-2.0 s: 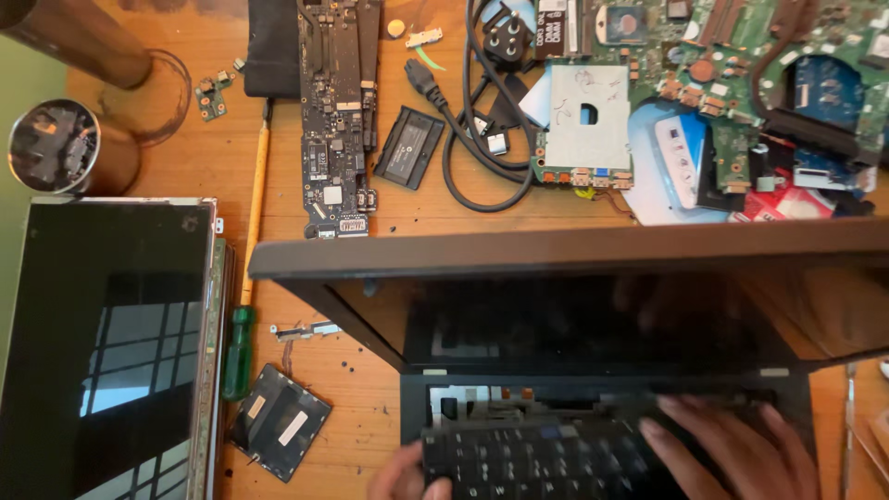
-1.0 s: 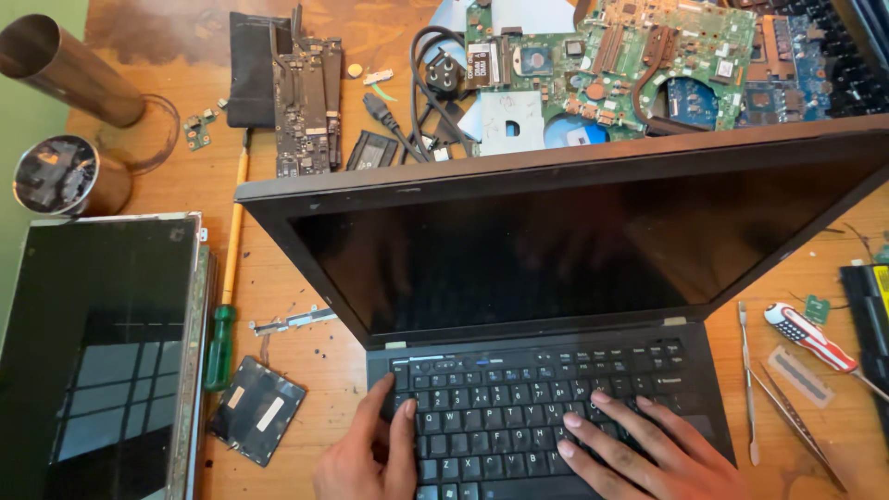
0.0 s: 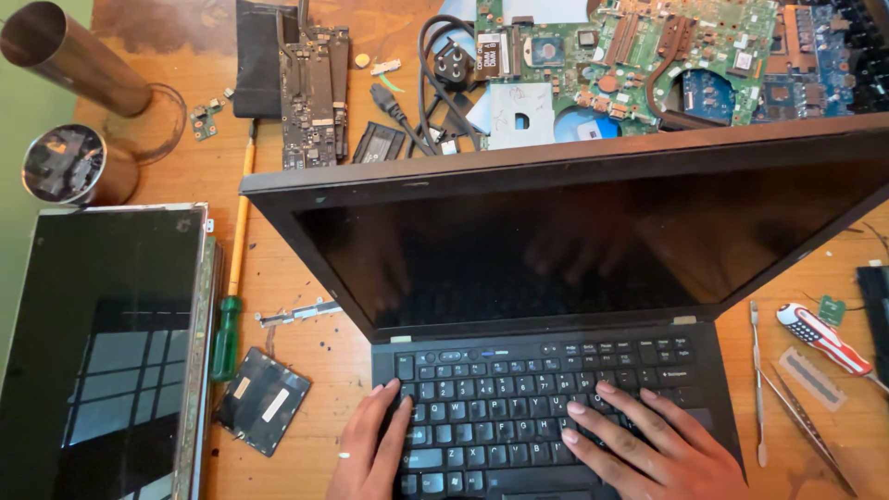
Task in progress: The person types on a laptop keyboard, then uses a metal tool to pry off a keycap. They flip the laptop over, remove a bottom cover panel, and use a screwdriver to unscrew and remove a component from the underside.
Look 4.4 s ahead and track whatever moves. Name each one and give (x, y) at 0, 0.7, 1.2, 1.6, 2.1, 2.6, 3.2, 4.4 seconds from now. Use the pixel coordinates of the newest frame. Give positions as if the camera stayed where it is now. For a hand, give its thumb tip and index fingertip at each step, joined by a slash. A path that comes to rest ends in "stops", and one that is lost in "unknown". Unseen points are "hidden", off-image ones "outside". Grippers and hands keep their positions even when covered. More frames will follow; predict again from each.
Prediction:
black laptop keyboard: (551, 417) (539, 411) (539, 409) (539, 408) (541, 403) (542, 406) (546, 398) (551, 408)
left hand: (444, 462)/(399, 397) (462, 484)/(390, 396) (446, 469)/(391, 387) (430, 454)/(393, 379) (435, 458)/(410, 393) (522, 469)/(530, 429) (525, 478)/(534, 434) outside/(439, 452)
right hand: (600, 476)/(573, 429) (613, 472)/(589, 400) (587, 474)/(600, 388) (582, 457)/(601, 373) (620, 434)/(614, 362) (651, 444)/(601, 392) outside/(578, 402) (605, 482)/(628, 412)

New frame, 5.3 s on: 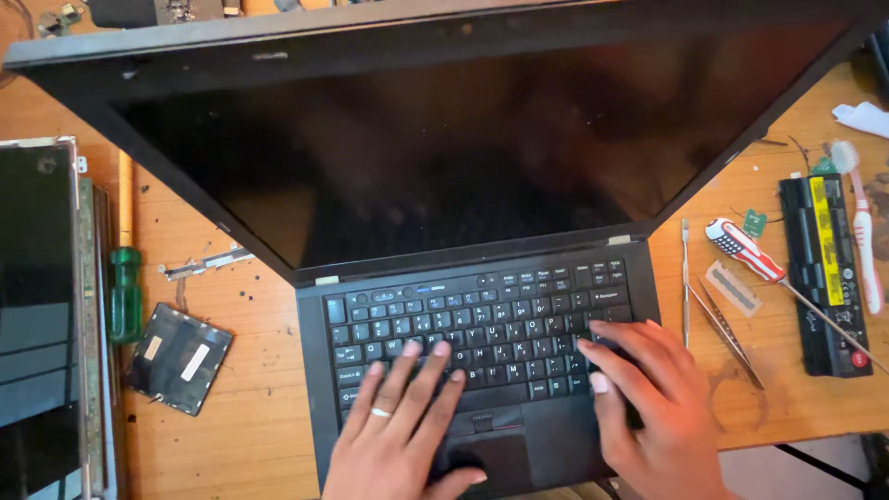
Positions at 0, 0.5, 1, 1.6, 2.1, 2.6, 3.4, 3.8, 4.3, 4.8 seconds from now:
left hand: (483, 478)/(450, 381) (485, 484)/(459, 431) (485, 478)/(460, 429) (481, 473)/(452, 435) (456, 437)/(406, 372) (435, 438)/(311, 365) (485, 428)/(456, 371) (438, 398)/(423, 355) (497, 438)/(467, 360) (491, 428)/(486, 393)
right hand: (597, 377)/(586, 346) (512, 463)/(515, 421) (502, 480)/(512, 430) (487, 479)/(525, 400) (560, 421)/(620, 350) (541, 445)/(585, 350) (499, 398)/(518, 326) (487, 424)/(515, 347) (505, 428)/(542, 342) (501, 448)/(525, 371)

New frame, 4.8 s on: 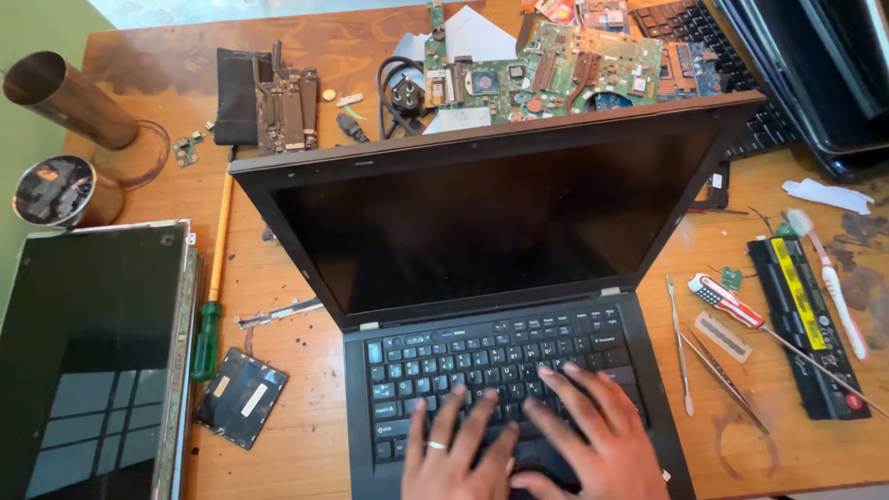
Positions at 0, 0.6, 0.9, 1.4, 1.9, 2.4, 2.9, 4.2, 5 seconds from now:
left hand: (514, 463)/(508, 429) (447, 471)/(436, 441) (433, 455)/(434, 441) (425, 450)/(429, 437) (427, 449)/(431, 436) (430, 460)/(432, 437) (479, 447)/(462, 388) (429, 468)/(413, 459) (470, 469)/(452, 455)
right hand: (522, 476)/(540, 403) (543, 476)/(543, 423) (599, 420)/(623, 377) (595, 419)/(633, 378) (599, 416)/(628, 377) (592, 433)/(614, 384) (490, 442)/(511, 371) (539, 451)/(576, 368) (541, 468)/(569, 396)

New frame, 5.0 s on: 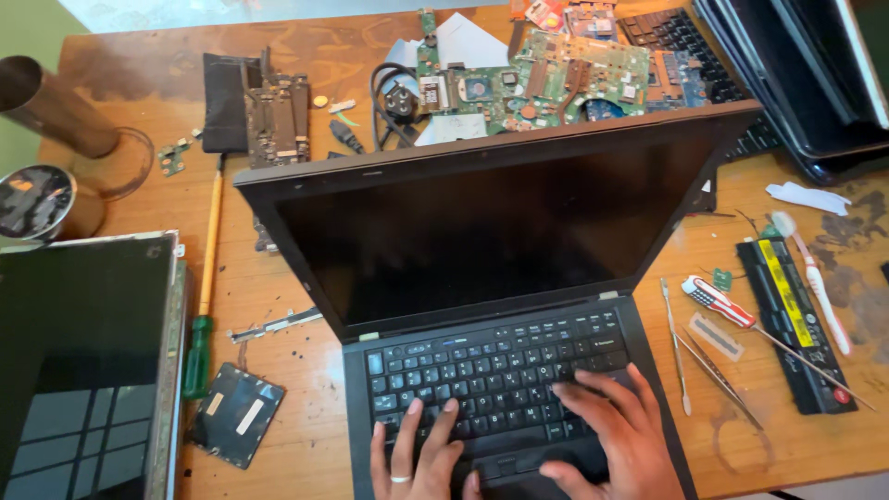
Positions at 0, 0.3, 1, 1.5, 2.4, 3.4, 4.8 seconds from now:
left hand: (469, 473)/(451, 460) (438, 472)/(403, 459) (435, 470)/(421, 458) (468, 466)/(461, 457) (468, 454)/(465, 427) (452, 457)/(447, 436) (407, 494)/(393, 485)
right hand: (543, 469)/(569, 396) (502, 484)/(523, 407) (490, 475)/(519, 392) (496, 478)/(508, 395) (528, 470)/(537, 417) (470, 481)/(491, 414) (519, 482)/(538, 454)

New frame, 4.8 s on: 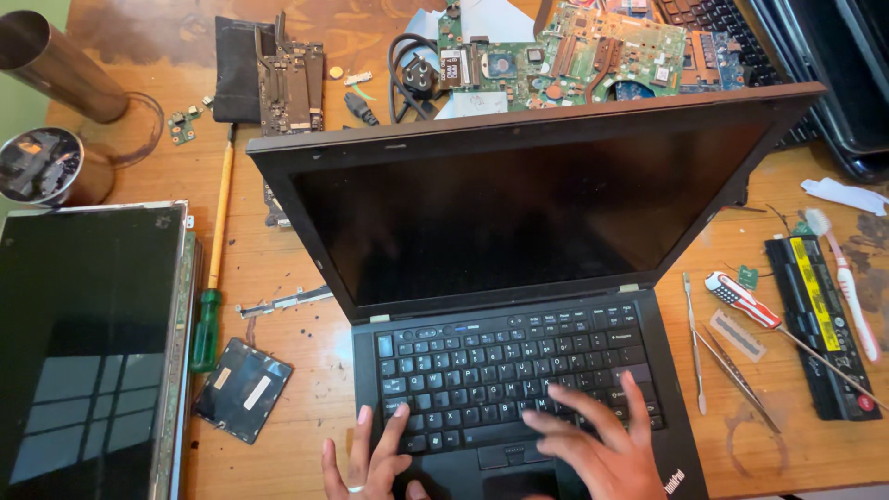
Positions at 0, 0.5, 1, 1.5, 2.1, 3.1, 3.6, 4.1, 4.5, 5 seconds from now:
left hand: (414, 482)/(400, 473) (416, 473)/(403, 467) (416, 474)/(403, 464) (420, 475)/(406, 465) (418, 470)/(407, 467) (430, 471)/(416, 472) (436, 465)/(419, 461) (431, 466)/(412, 474) (422, 463)/(413, 459) (427, 464)/(414, 467)
right hand: (532, 479)/(552, 451) (542, 478)/(573, 419) (606, 414)/(655, 356) (488, 479)/(505, 394) (534, 478)/(552, 417) (492, 481)/(518, 432) (549, 492)/(565, 420) (528, 461)/(549, 394) (540, 481)/(560, 455) (504, 479)/(531, 419)

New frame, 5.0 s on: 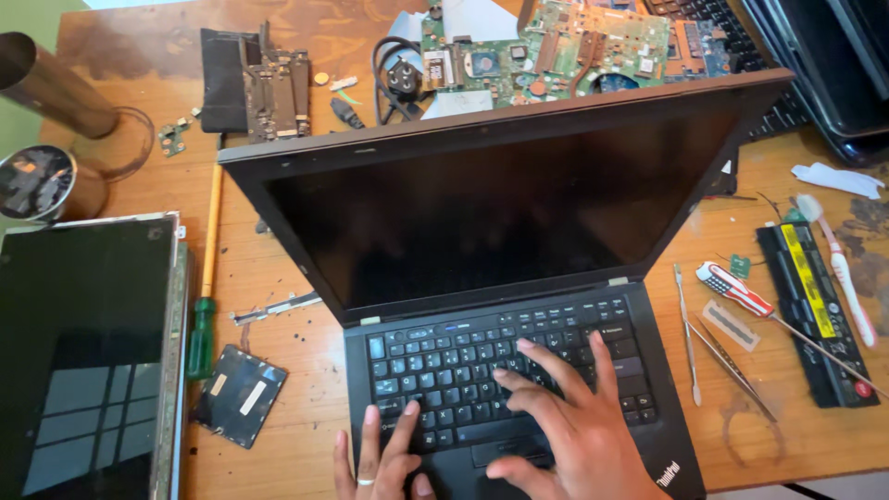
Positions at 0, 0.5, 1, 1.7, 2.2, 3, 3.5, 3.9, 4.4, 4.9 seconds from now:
left hand: (422, 463)/(409, 466) (440, 463)/(409, 427) (434, 461)/(397, 437) (442, 471)/(405, 458) (490, 415)/(474, 349) (441, 431)/(446, 383) (438, 443)/(439, 426) (438, 438)/(438, 427) (443, 446)/(438, 430) (441, 445)/(437, 430)
right hand: (493, 475)/(521, 415) (530, 485)/(551, 441) (520, 466)/(543, 406) (514, 472)/(541, 460) (509, 421)/(493, 376) (557, 414)/(547, 373) (502, 379)/(514, 313) (488, 387)/(510, 318) (472, 405)/(516, 316) (468, 393)/(519, 317)

